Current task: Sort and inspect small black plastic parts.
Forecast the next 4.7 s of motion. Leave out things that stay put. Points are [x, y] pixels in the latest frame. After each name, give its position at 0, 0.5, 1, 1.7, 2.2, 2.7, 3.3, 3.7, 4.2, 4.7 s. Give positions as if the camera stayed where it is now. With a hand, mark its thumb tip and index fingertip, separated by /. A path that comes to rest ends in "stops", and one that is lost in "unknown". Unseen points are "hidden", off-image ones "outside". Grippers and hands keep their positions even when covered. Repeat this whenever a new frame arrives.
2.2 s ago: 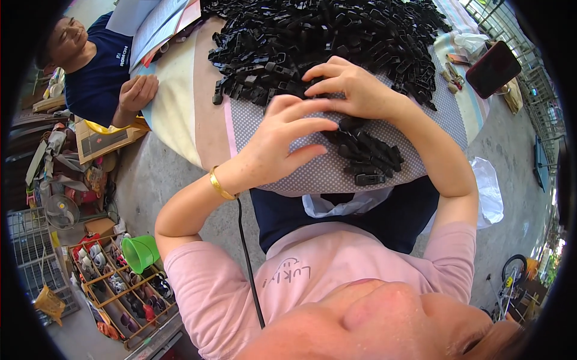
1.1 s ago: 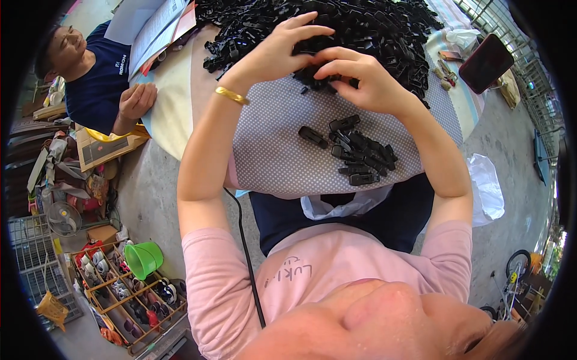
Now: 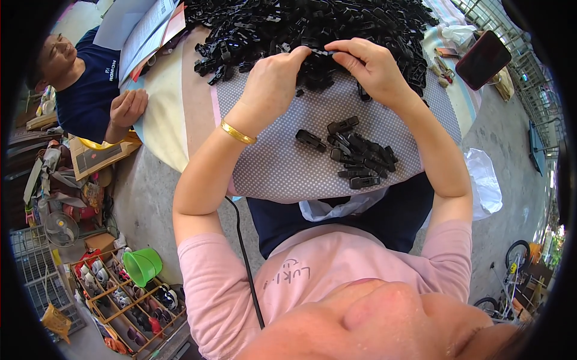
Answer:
black plastic clip: [320, 53] [322, 56] [328, 57] [315, 121] stops
black plastic clip: hidden hidden hidden [370, 88] [350, 83] [336, 114] stops
black plastic clip: hidden hidden hidden hidden hidden hidden [341, 80] [350, 48] [324, 55] [332, 62]
left hand: [292, 72]/[304, 52] [317, 67]/[320, 50] [321, 61]/[319, 41] [330, 111]/[333, 104] [309, 88]/[315, 73] [302, 64]/[305, 52] [303, 51]/[307, 47] [309, 54]/[314, 48] [322, 63]/[324, 47] [322, 68]/[323, 47]
right hand: [336, 58]/[329, 47] [331, 65]/[325, 48] [332, 62]/[330, 42] [376, 90]/[362, 82] [353, 88]/[343, 74] [344, 119]/[336, 102] [341, 85]/[342, 72] [348, 55]/[350, 40] [337, 58]/[328, 45] [333, 66]/[325, 42]

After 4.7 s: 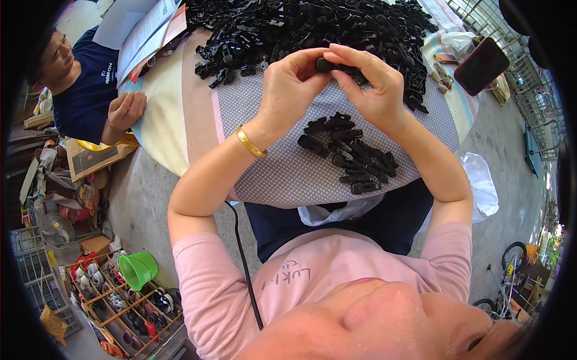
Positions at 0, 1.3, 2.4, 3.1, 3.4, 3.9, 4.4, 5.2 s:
black plastic clip: [335, 67] [339, 126] [343, 118] stops
black plastic clip: hidden hidden [364, 52] [333, 70] [330, 63] [338, 66] [340, 131] hidden
black plastic clip: hidden hidden hidden hidden hidden hidden [374, 91] [349, 53]
left hand: [325, 73]/[326, 52] [349, 138]/[356, 125] [324, 62]/[330, 63] [315, 54]/[324, 65] [327, 67]/[328, 60] [333, 77]/[336, 62] [355, 118]/[359, 109] [322, 60]/[334, 53]
right hand: [336, 71]/[330, 48] [368, 73]/[361, 65] [364, 56]/[351, 41] [343, 75]/[333, 60] [342, 73]/[334, 60] [347, 77]/[340, 57] [379, 93]/[372, 79] [353, 60]/[353, 43]

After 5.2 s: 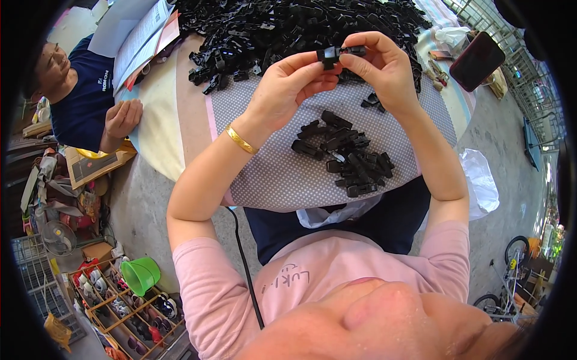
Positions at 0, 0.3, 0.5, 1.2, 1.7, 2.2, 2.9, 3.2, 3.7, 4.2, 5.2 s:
black plastic clip: [341, 54] [337, 62] [336, 69] [332, 68] [336, 74] hidden hidden hidden hidden hidden hidden
black plastic clip: hidden hidden hidden hidden hidden [367, 93] hidden hidden hidden [325, 66] [328, 64]
left hand: [314, 62]/[326, 54] [324, 76]/[332, 54] [323, 80]/[324, 58] [325, 79]/[323, 42] [329, 87]/[324, 64] [342, 152]/[354, 131] [302, 90]/[296, 70] [251, 54]/[242, 48] [236, 78]/[234, 67] [292, 68]/[291, 38] [310, 74]/[312, 49]
right hand: [344, 60]/[344, 43] [340, 67]/[340, 52] [331, 77]/[337, 62] [338, 81]/[330, 56] [346, 93]/[337, 60] [373, 93]/[368, 82] [485, 237]/[475, 244] [470, 283]/[467, 294] [463, 276]/[466, 287] [323, 68]/[311, 47] [330, 68]/[321, 53]

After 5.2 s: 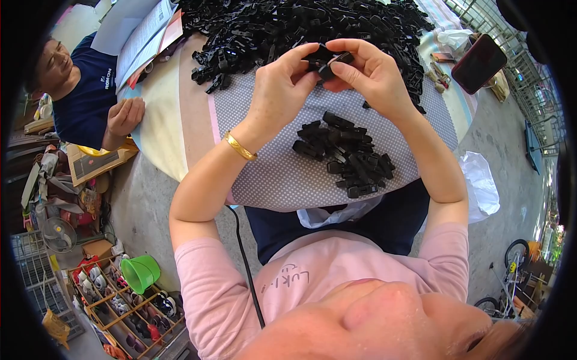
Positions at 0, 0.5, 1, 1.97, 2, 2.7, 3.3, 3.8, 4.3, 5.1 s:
black plastic clip: hidden hidden hidden [336, 73] [336, 73] [316, 71] [326, 69] [349, 128] [367, 122] [367, 122]
black plastic clip: hidden hidden hidden hidden hidden hidden hidden hidden [337, 84] [331, 68]
left hand: [313, 75]/[315, 49] [319, 71]/[322, 51] [320, 73]/[320, 36] [282, 65]/[284, 54] [282, 65]/[283, 55] [305, 72]/[317, 49] [318, 74]/[317, 41] [342, 135]/[356, 120] [252, 65]/[255, 58] [315, 71]/[319, 67]
right hand: [333, 69]/[324, 54] [328, 74]/[326, 56] [332, 74]/[328, 53] [343, 76]/[336, 66] [341, 77]/[334, 66] [328, 79]/[323, 65] [330, 81]/[327, 51] [340, 71]/[338, 68] [336, 86]/[331, 72] [330, 78]/[331, 63]

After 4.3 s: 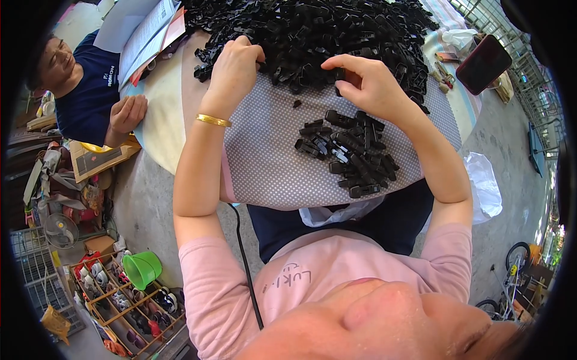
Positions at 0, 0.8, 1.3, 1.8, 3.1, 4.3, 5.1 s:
black plastic clip: [341, 83] [334, 67] [337, 75] hidden hidden hidden hidden
black plastic clip: hidden hidden hidden hidden [324, 72] [342, 68] hidden
left hand: [255, 63]/[259, 56] [319, 70]/[323, 65] [329, 89]/[331, 71] [346, 159]/[362, 134] [311, 61]/[318, 59] [327, 78]/[328, 61] [306, 65]/[309, 52]
right hand: [340, 85]/[334, 71] [334, 78]/[335, 62] [338, 92]/[336, 68] [324, 89]/[318, 69] [327, 82]/[328, 70] [343, 82]/[340, 38] [343, 83]/[344, 74]

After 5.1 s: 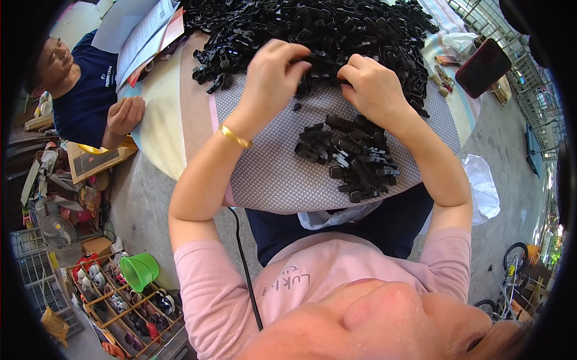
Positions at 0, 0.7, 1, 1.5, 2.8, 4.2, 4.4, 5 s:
black plastic clip: [341, 81] [329, 73] [334, 70] [344, 79] hidden hidden hidden hidden
black plastic clip: hidden hidden hidden hidden [338, 70] [327, 75] [333, 69] [340, 83]
left hand: [305, 68]/[308, 54] [312, 65]/[317, 65] [324, 80]/[321, 65] [328, 91]/[330, 75] [306, 60]/[312, 55] [319, 81]/[320, 61] [328, 84]/[331, 61] [335, 93]/[337, 61]
right hand: [341, 86]/[343, 77] [333, 79]/[332, 64] [335, 79]/[336, 64] [339, 94]/[334, 66] [337, 78]/[326, 56] [328, 85]/[334, 71] [333, 80]/[340, 65] [356, 61]/[333, 63]

